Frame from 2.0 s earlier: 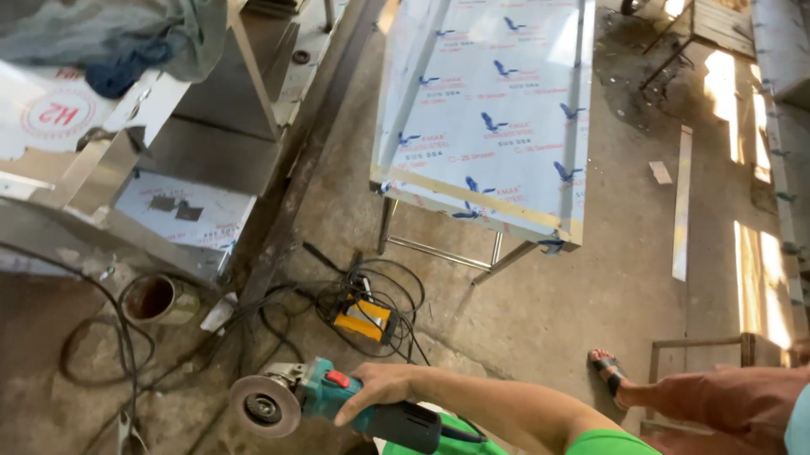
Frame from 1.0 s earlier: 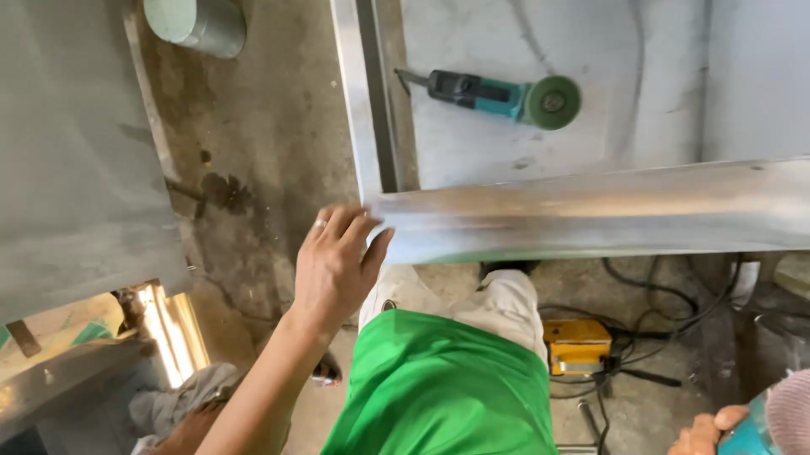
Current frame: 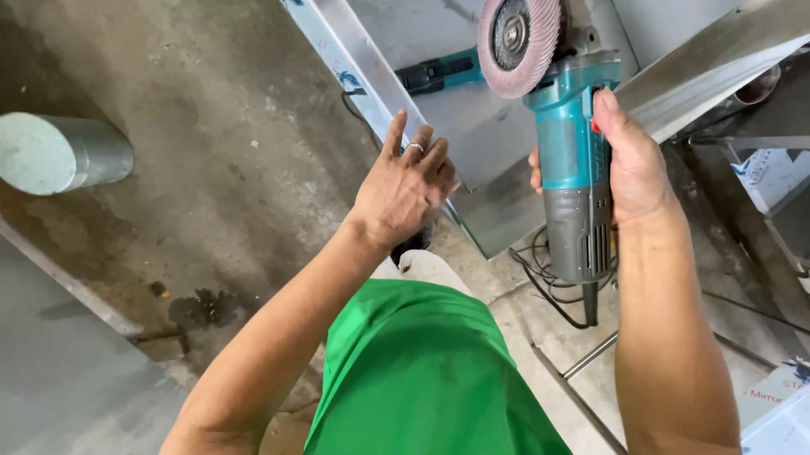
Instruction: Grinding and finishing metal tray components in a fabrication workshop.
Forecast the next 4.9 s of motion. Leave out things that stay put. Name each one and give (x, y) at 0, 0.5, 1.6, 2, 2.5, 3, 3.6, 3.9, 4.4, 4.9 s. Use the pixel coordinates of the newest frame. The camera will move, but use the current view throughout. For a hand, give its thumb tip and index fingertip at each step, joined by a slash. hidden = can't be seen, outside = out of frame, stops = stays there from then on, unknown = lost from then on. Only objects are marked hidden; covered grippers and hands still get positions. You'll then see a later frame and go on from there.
teal angle grinder with pink flap disc: (570, 142) (574, 210) (549, 204) (527, 168) (488, 101) (509, 63) (635, 257) (643, 289) (638, 286) (615, 275)
left hand: (450, 197)/(445, 171) (590, 255)/(553, 200) (560, 239)/(533, 202) (539, 201)/(516, 173) (489, 121)/(483, 111) (425, 114)/(433, 72) (443, 174)/(441, 165) (466, 189)/(440, 142) (464, 136)/(455, 124) (479, 195)/(462, 166)
right hand: (612, 100)/(551, 122) (594, 165)/(560, 177) (550, 158)/(536, 190) (531, 118)/(518, 153) (482, 37)/(477, 96) outside/(497, 44) (694, 227)/(619, 219) (711, 267)/(631, 249) (706, 267)/(624, 246) (678, 262)/(601, 241)

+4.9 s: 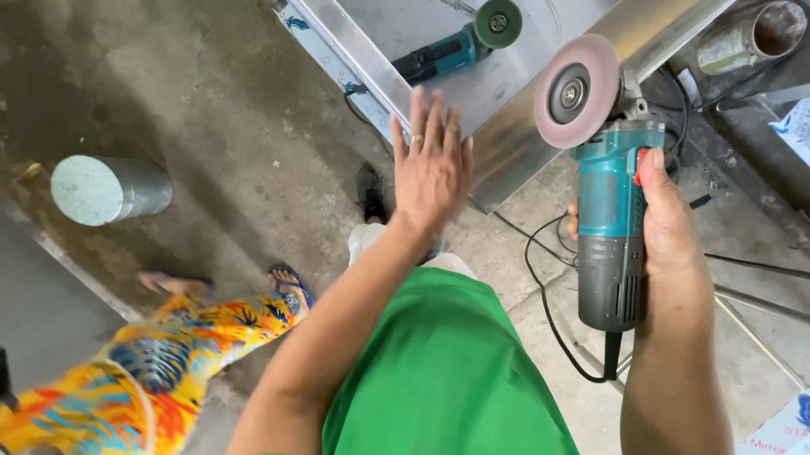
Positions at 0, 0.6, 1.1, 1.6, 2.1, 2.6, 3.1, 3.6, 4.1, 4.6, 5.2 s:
teal angle grinder with pink flap disc: (610, 192) (632, 198) (596, 154) (518, 93) (481, 91) (470, 65) outside outside outside outside outside
left hand: (465, 140)/(446, 116) (476, 120)/(438, 138) (378, 21)/(334, 34) outside (465, 131)/(469, 127) (466, 76)/(483, 114) outside/(410, 18) outside outside outside outside
right hand: (668, 157)/(593, 164) (688, 162)/(611, 179) (654, 112)/(578, 141) (547, 34)/(509, 91) (453, 52)/(486, 88) (434, 34)/(473, 70) outside outside outside outside outside

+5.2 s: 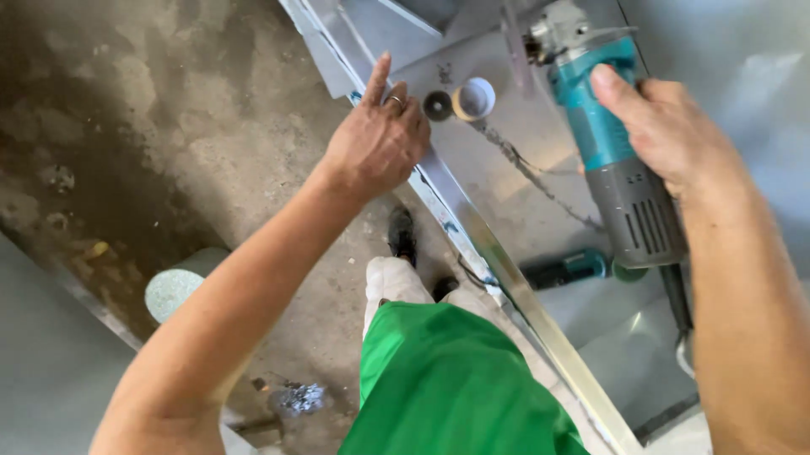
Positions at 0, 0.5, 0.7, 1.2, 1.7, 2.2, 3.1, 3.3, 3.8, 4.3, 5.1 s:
teal angle grinder with pink flap disc: (605, 126) (655, 335) (634, 365) (605, 318) (508, 160) (461, 109) outside outside outside outside outside
left hand: (414, 139)/(414, 121) (450, 218)/(456, 195) (457, 290)/(463, 273) (457, 321)/(461, 313) (417, 247)/(421, 235) (386, 235)/(391, 225) (545, 321)/(555, 296) (535, 318)/(526, 301) (556, 339)/(542, 322) (585, 378)/(572, 363) (585, 387)/(574, 363)
right hand: (598, 76)/(594, 119) (653, 311)/(658, 317) (615, 351)/(643, 351) (579, 304)/(617, 304) (470, 147)/(523, 152) (419, 82)/(484, 91) (631, 432)/(662, 444) outside outside outside outside

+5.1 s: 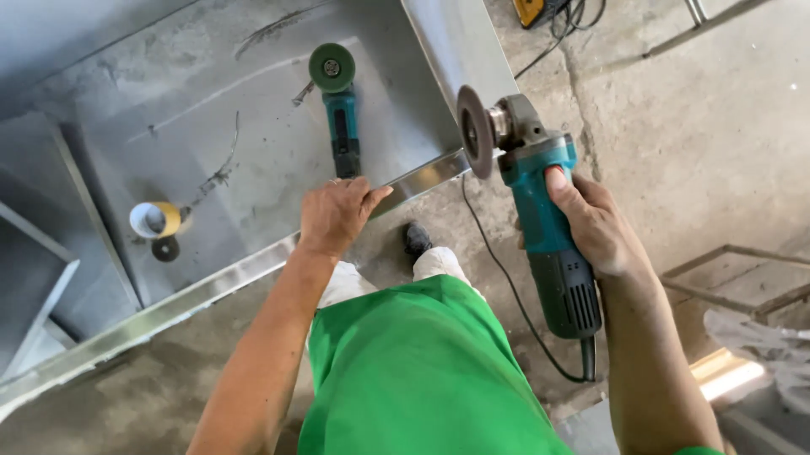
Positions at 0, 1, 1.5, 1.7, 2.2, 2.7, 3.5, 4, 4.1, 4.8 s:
teal angle grinder with pink flap disc: (543, 209) (441, 251) (428, 248) (402, 254) (308, 296) (229, 339) (319, 406) (484, 336) (499, 309) (497, 166)
left hand: (388, 193)/(357, 203) (426, 296)/(424, 238) (406, 292)/(411, 239) (375, 300)/(384, 244) (261, 343)/(294, 284) (177, 396)/(216, 328) outside/(255, 419) (361, 205)/(340, 209) (356, 208)/(337, 214) (202, 235)/(172, 268)
right hand: (551, 176)/(527, 194) (488, 240)/(458, 227) (470, 240)/(447, 229) (443, 248)/(424, 235) (349, 293)/(345, 272) (266, 335)/(267, 310) (333, 414)/(329, 366) (477, 332)/(486, 300) (497, 303)/(501, 277) (488, 160)/(480, 136)

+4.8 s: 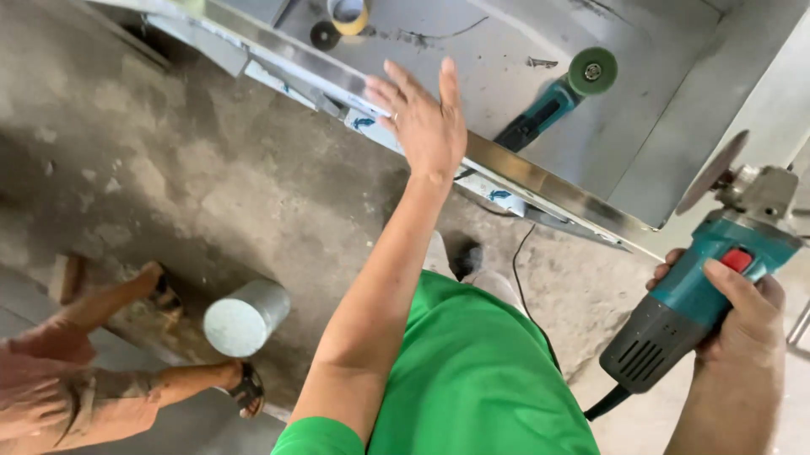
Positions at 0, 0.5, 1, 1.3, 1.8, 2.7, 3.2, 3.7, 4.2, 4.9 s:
teal angle grinder with pink flap disc: (700, 281) (694, 267) (796, 329) (793, 375) (794, 354) (711, 343) (725, 327) (751, 306) (752, 297) (807, 237)
left hand: (452, 71)/(387, 64) (537, 201)/(516, 149) (703, 194)/(664, 196) (673, 186)/(681, 166) (674, 192)/(699, 181) (720, 357)/(680, 368) (732, 342)/(694, 358) (763, 324)/(723, 339) (763, 314)/(725, 329) outside/(771, 269)
right hand: (711, 271)/(710, 249) (677, 250)/(691, 224) (800, 310)/(803, 295) (798, 356)/(805, 341) outside/(789, 323) (756, 311)/(707, 312) (768, 295)/(716, 295) (788, 278)/(736, 280) (792, 265)/(736, 271) outside/(785, 214)

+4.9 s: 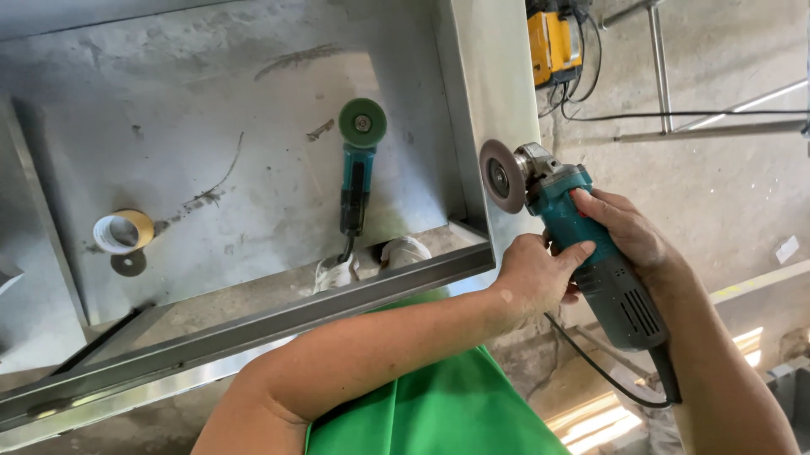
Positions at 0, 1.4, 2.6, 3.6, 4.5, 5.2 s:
teal angle grinder with pink flap disc: (578, 230) (563, 44) (611, 129) (589, 367) (609, 354) (612, 404)
left hand: (592, 244)/(576, 260) (575, 45)/(549, 79) (448, 131)/(478, 94) (484, 203)/(469, 216) (475, 230)/(466, 236) (484, 280)/(476, 283)
right hand: (584, 192)/(557, 209) outside/(539, 30) (653, 82)/(590, 97) (622, 350)/(585, 329) (636, 334)/(600, 317) (639, 401)/(609, 362)

